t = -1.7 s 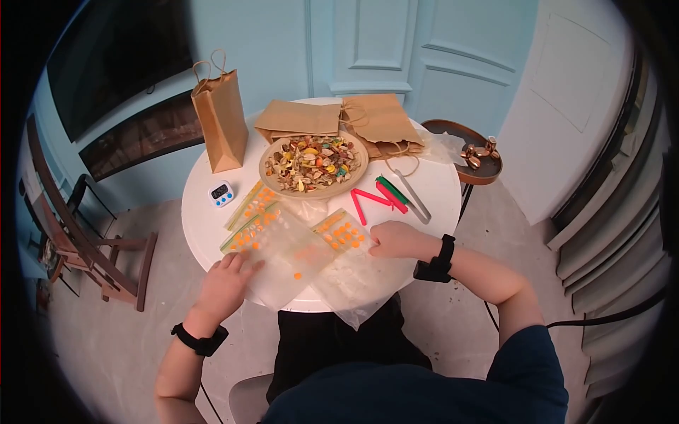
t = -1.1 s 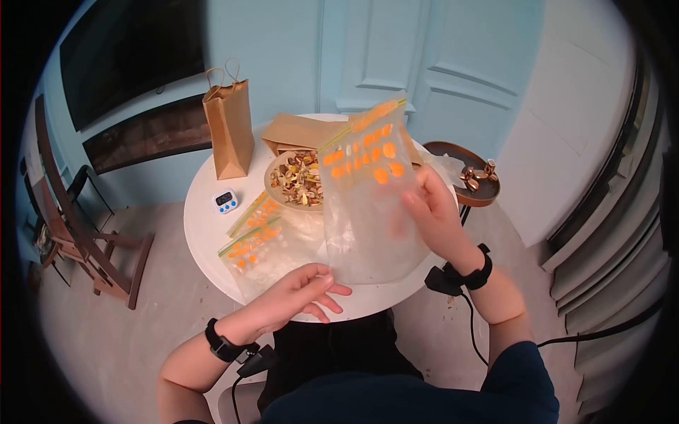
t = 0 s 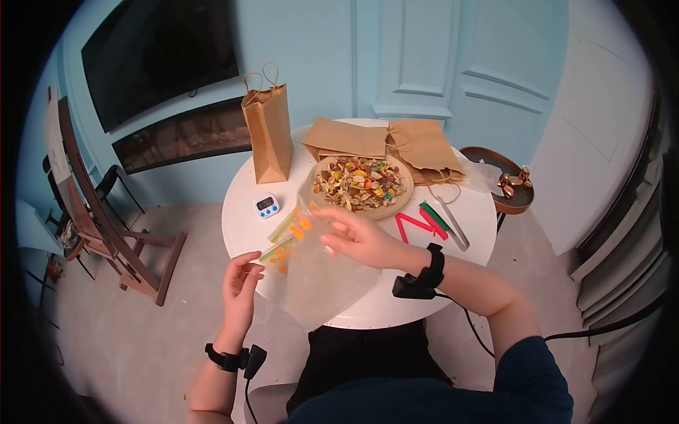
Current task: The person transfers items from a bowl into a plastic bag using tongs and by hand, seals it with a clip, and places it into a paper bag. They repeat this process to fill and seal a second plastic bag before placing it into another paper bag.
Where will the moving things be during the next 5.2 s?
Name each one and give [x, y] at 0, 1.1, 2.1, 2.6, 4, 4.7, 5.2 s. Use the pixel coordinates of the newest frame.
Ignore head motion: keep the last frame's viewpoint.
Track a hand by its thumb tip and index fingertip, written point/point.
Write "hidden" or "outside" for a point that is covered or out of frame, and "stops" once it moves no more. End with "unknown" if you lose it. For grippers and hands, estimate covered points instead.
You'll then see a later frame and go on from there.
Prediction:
clear zip bag with orange print: [318, 270] [317, 281] [383, 296] stops
clear zip bag with orange print: [289, 225] [316, 223] [384, 250] [371, 254] [395, 262] [354, 284] [354, 235]
left hand: [260, 272]/[262, 258] [286, 311]/[304, 297] [329, 210]/[334, 208] [321, 207]/[324, 206] [332, 245]/[333, 252] [292, 217]/[283, 225] [282, 186]/[287, 185]
right hand: [324, 238]/[308, 214] [363, 229]/[356, 229] [447, 191]/[436, 173] [437, 221]/[437, 213] [407, 200]/[398, 161] [414, 248]/[404, 250] [417, 231]/[400, 216]

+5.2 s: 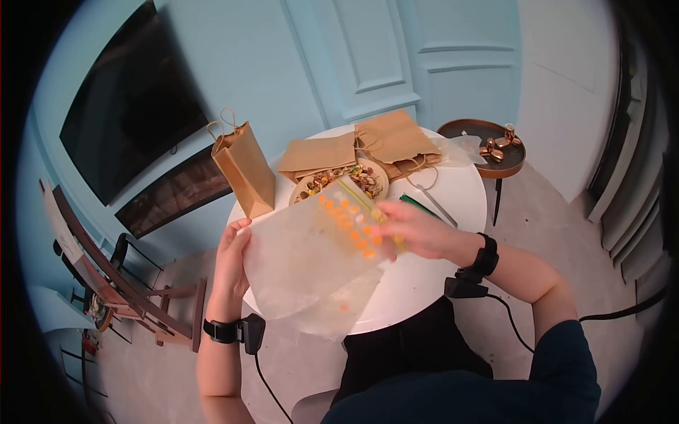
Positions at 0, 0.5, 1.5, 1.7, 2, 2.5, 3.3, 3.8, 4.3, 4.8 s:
clear zip bag with orange print: [316, 252] [313, 209] [325, 223] [329, 237] [332, 231] [352, 245] [346, 248] [358, 257] [351, 281] [366, 280]
left hand: [246, 225]/[251, 222] [307, 277]/[292, 235] [247, 242]/[247, 248] [245, 243]/[248, 250] [256, 243]/[256, 243] [289, 247]/[289, 234] [312, 240]/[314, 232] [322, 287]/[327, 282] [333, 297]/[339, 303] [350, 312]/[359, 320]
right hand: [374, 234]/[359, 223] [384, 158]/[360, 158] [382, 179]/[380, 184] [380, 188]/[394, 199] [378, 192]/[404, 200] [362, 215]/[374, 223] [359, 226]/[355, 205] [372, 222]/[368, 221] [367, 274]/[366, 270] [368, 306]/[376, 294]

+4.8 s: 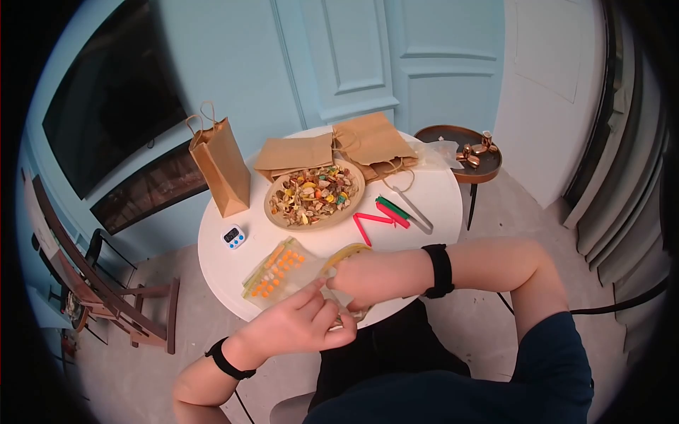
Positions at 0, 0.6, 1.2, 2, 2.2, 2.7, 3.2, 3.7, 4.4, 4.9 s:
clear zip bag with orange print: [345, 278] [333, 278] [343, 260] [342, 254] [345, 254] [342, 245] [332, 237] [326, 242] [310, 246] [319, 247]
left hand: [329, 310]/[339, 318] [347, 319]/[335, 301] [337, 301]/[350, 296] [338, 281]/[337, 268] [335, 271]/[333, 262] [319, 257]/[310, 254] [297, 239]/[304, 238] [294, 242]/[309, 241] [273, 227]/[290, 227] [287, 239]/[306, 241]
right hand: [347, 305]/[353, 292] [348, 298]/[346, 284] [354, 287]/[342, 268] [367, 268]/[364, 264] [360, 269]/[360, 263] [366, 250]/[364, 229] [360, 241]/[361, 237] [357, 241]/[351, 249] [344, 234]/[336, 237] [346, 212]/[334, 213]

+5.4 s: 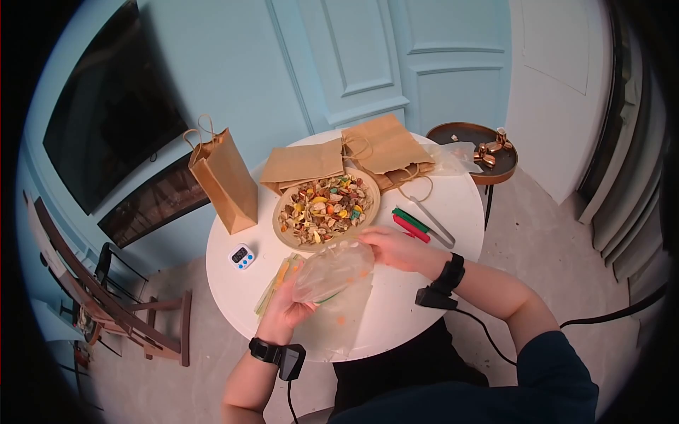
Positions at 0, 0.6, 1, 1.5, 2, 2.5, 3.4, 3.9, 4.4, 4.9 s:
clear zip bag with orange print: [334, 272] [335, 284] [336, 276] [340, 271] [348, 265] [344, 266] [345, 273] stops
metal tongs: [433, 223] [433, 223] [433, 223] [433, 223] [433, 223] [431, 223] [384, 177] [333, 184] [291, 207] [278, 224]
left hand: [298, 261]/[318, 260] [313, 266]/[322, 266] [341, 290]/[341, 290] [347, 287]/[337, 277] [337, 277]/[332, 257] [321, 257]/[324, 259] [313, 248]/[308, 256] [294, 234]/[290, 250] [280, 223]/[292, 225] [253, 225]/[270, 227]
right hand: [357, 238]/[344, 242] [351, 304]/[340, 280] [353, 292]/[351, 276] [349, 272]/[355, 268] [419, 194]/[418, 195] [422, 229]/[427, 211] [392, 187]/[392, 174] [337, 190]/[344, 179] [297, 210]/[301, 197] [330, 230]/[312, 198]

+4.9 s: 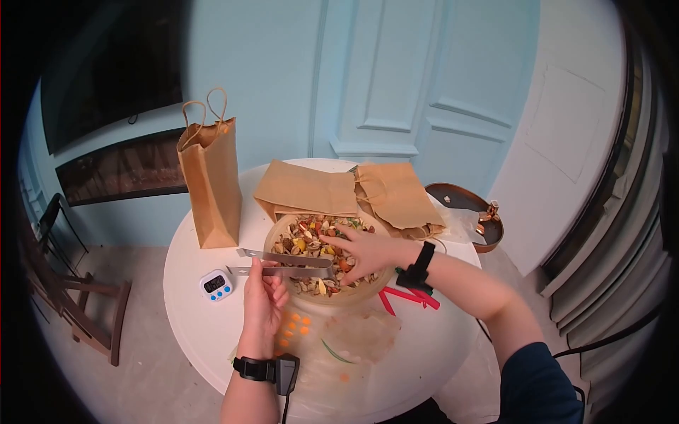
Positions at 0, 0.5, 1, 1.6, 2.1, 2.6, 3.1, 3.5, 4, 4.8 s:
metal tongs: [284, 264] [276, 262] [273, 262] [272, 262] [258, 259] [251, 259] [253, 259] stops
left hand: [252, 257]/[273, 265] [242, 257]/[265, 263] [240, 257]/[263, 262] [239, 257]/[262, 263] [225, 258]/[249, 261] [218, 256]/[238, 267] [220, 256]/[245, 259] stops
right hand: [344, 282]/[325, 238] [344, 201]/[348, 206] [337, 202]/[339, 204] [316, 230]/[313, 217] [333, 254]/[318, 235] [337, 273]/[321, 247] [311, 293]/[290, 267] [327, 276]/[322, 244] [339, 276]/[335, 239] [344, 270]/[340, 235]

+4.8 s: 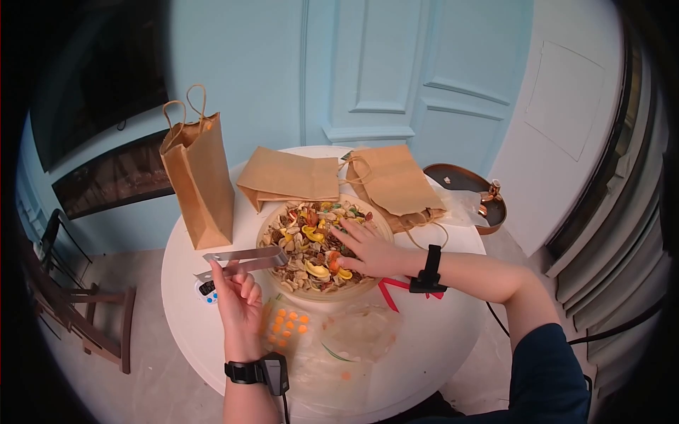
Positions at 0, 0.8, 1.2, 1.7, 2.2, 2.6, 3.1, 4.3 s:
metal tongs: [244, 261] [246, 262] [275, 263] [345, 226] [376, 227] [375, 232] [376, 246] [393, 251]
round dark brown seed pod: hidden hidden hidden hidden hidden [351, 230] [353, 245] [356, 333]
left hand: [210, 260]/[236, 262] [212, 260]/[238, 262] [240, 260]/[265, 261] [269, 265]/[279, 253] [241, 267]/[250, 266] [247, 267]/[255, 273] [246, 266]/[256, 272] [256, 262]/[267, 277]
right hand: [339, 264]/[334, 227] [340, 287]/[316, 260] [325, 246]/[312, 227] [364, 246]/[354, 218] [390, 242]/[391, 224] [388, 242]/[390, 226] [388, 255]/[389, 241] [402, 262]/[401, 245]

